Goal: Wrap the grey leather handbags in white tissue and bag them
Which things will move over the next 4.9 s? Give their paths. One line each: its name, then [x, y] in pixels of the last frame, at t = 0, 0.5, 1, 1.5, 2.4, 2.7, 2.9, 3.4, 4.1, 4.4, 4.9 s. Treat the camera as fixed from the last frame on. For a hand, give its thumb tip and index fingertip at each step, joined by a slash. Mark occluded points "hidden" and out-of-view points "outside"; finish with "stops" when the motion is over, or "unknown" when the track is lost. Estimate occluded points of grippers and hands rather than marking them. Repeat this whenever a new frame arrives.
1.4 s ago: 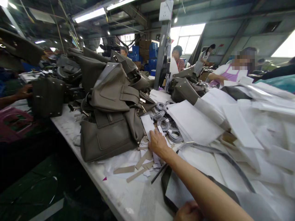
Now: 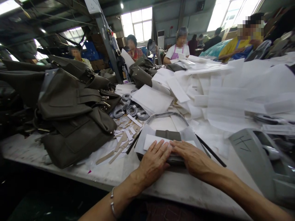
left hand: [169, 162]/[171, 150] [169, 162]/[172, 148] [167, 159]/[173, 149] [168, 161]/[174, 152] [168, 157]/[175, 149] [170, 158]/[177, 150] [170, 159]/[176, 151] [167, 156]/[175, 151] [171, 162]/[176, 150] [170, 158]/[176, 150] [171, 160]/[176, 151]
right hand: [184, 157]/[169, 149] [180, 160]/[169, 147] [178, 163]/[169, 149] [180, 162]/[172, 152] outside outside outside unknown

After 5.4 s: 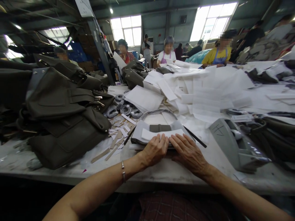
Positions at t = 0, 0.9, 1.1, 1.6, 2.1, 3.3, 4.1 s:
grey leather handbag with tissue cover: [161, 133] [157, 138] [157, 137] [156, 135] [158, 135] [156, 133] [158, 136]
white rectangular foam pad: [163, 135] [156, 139] [156, 139] [156, 138] [158, 137] [154, 135] [157, 138]
small white tray with yellowish contents: hidden hidden hidden hidden [161, 110] [158, 118] [158, 118]
left hand: [165, 145]/[168, 137] [157, 148]/[162, 142] [157, 149]/[161, 143] [158, 144]/[159, 142] [158, 148]/[162, 141] [152, 144]/[159, 137] [159, 148]/[164, 142]
right hand: [174, 150]/[169, 139] [181, 131]/[176, 126] [174, 113]/[170, 112] [165, 104]/[165, 101] [161, 115]/[162, 115] [183, 122]/[181, 125] unknown

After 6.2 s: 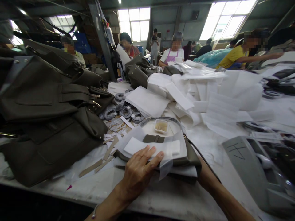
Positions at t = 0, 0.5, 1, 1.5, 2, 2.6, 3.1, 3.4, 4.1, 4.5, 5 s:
white rectangular foam pad: [152, 149] [161, 158] stops
translucent tissue strip: [168, 155] [180, 165] [178, 163] [182, 172] [183, 179] [183, 179] [184, 180] [184, 180] [183, 178] [183, 178] [181, 174]
left hand: [152, 163]/[162, 154] [164, 177]/[177, 170] [173, 180]/[178, 171] [169, 178]/[183, 174] [168, 177]/[185, 174] [168, 177]/[186, 175] [170, 177]/[185, 174] [173, 183]/[186, 178] [172, 180]/[181, 177] [172, 181]/[182, 179] [179, 184]/[182, 179]

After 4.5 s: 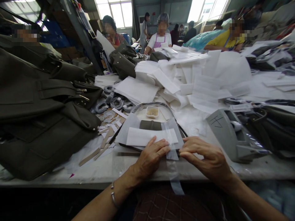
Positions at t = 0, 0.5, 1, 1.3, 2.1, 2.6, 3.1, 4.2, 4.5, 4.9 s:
translucent tissue strip: [171, 149] [170, 147] [170, 150] [170, 146] [166, 137] [168, 140] [171, 139] [170, 138] [169, 140] [167, 141]
left hand: [162, 153]/[171, 150] [168, 154]/[171, 150] [168, 153]/[172, 151] [168, 153]/[171, 151] [170, 157]/[169, 150] [173, 162]/[173, 147] [172, 159]/[173, 147] [171, 157]/[173, 148] stops
right hand: [180, 153]/[181, 155] [172, 151]/[171, 153] [182, 184]/[172, 179] [186, 178]/[177, 179] [166, 138]/[166, 142] [167, 139]/[169, 140] [220, 125]/[218, 124] [247, 163]/[245, 169] [179, 146]/[183, 151] [167, 141]/[168, 139]

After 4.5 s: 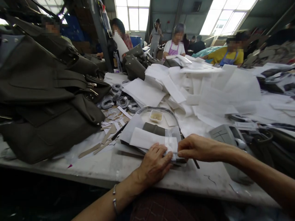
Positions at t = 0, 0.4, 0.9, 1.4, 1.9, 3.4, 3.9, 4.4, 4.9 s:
grey leather handbag with tissue cover: [153, 138] [153, 138] [153, 138] [154, 139] [154, 139] [166, 143] stops
white rectangular foam pad: [153, 141] [153, 141] [153, 141] [154, 141] [154, 141] [168, 147] stops
translucent tissue strip: [171, 146] [170, 148] [171, 147] [171, 143] [183, 144] stops
left hand: [171, 164]/[173, 155] [170, 162]/[173, 153] [169, 160]/[173, 153] [170, 160]/[173, 154] [150, 155]/[155, 145] [150, 173]/[152, 158] [146, 165]/[151, 155] [147, 165]/[151, 158] [146, 163]/[150, 154]
right hand: [182, 154]/[185, 160] [168, 148]/[170, 146] [167, 144]/[165, 136] [169, 128]/[171, 129] [157, 162]/[156, 143] [158, 163]/[152, 150] [155, 163]/[151, 150] [160, 160]/[151, 152] [151, 164]/[149, 151]

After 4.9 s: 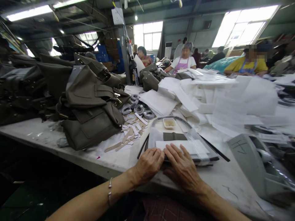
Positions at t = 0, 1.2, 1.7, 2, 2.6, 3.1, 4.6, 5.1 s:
grey leather handbag with tissue cover: [178, 145] [173, 142] [174, 142] [174, 142] [174, 145] [174, 146] [170, 136] [170, 138]
white rectangular foam pad: [181, 148] [175, 146] [176, 146] [176, 146] [177, 148] [177, 148] [170, 134] [170, 138]
translucent tissue strip: hidden hidden [201, 129] [203, 126] [159, 158] [157, 160] [143, 139] [144, 143]
left hand: [160, 160]/[165, 153] [153, 155]/[160, 150] [154, 155]/[160, 151] [154, 155]/[160, 150] [156, 157]/[159, 152] [155, 157]/[159, 149] [141, 148]/[143, 139] [142, 151]/[144, 143]
right hand: [165, 163]/[164, 150] [200, 130]/[202, 132] [202, 126]/[202, 129] [209, 127]/[210, 130] [164, 168]/[165, 172] [160, 164]/[162, 165] unknown

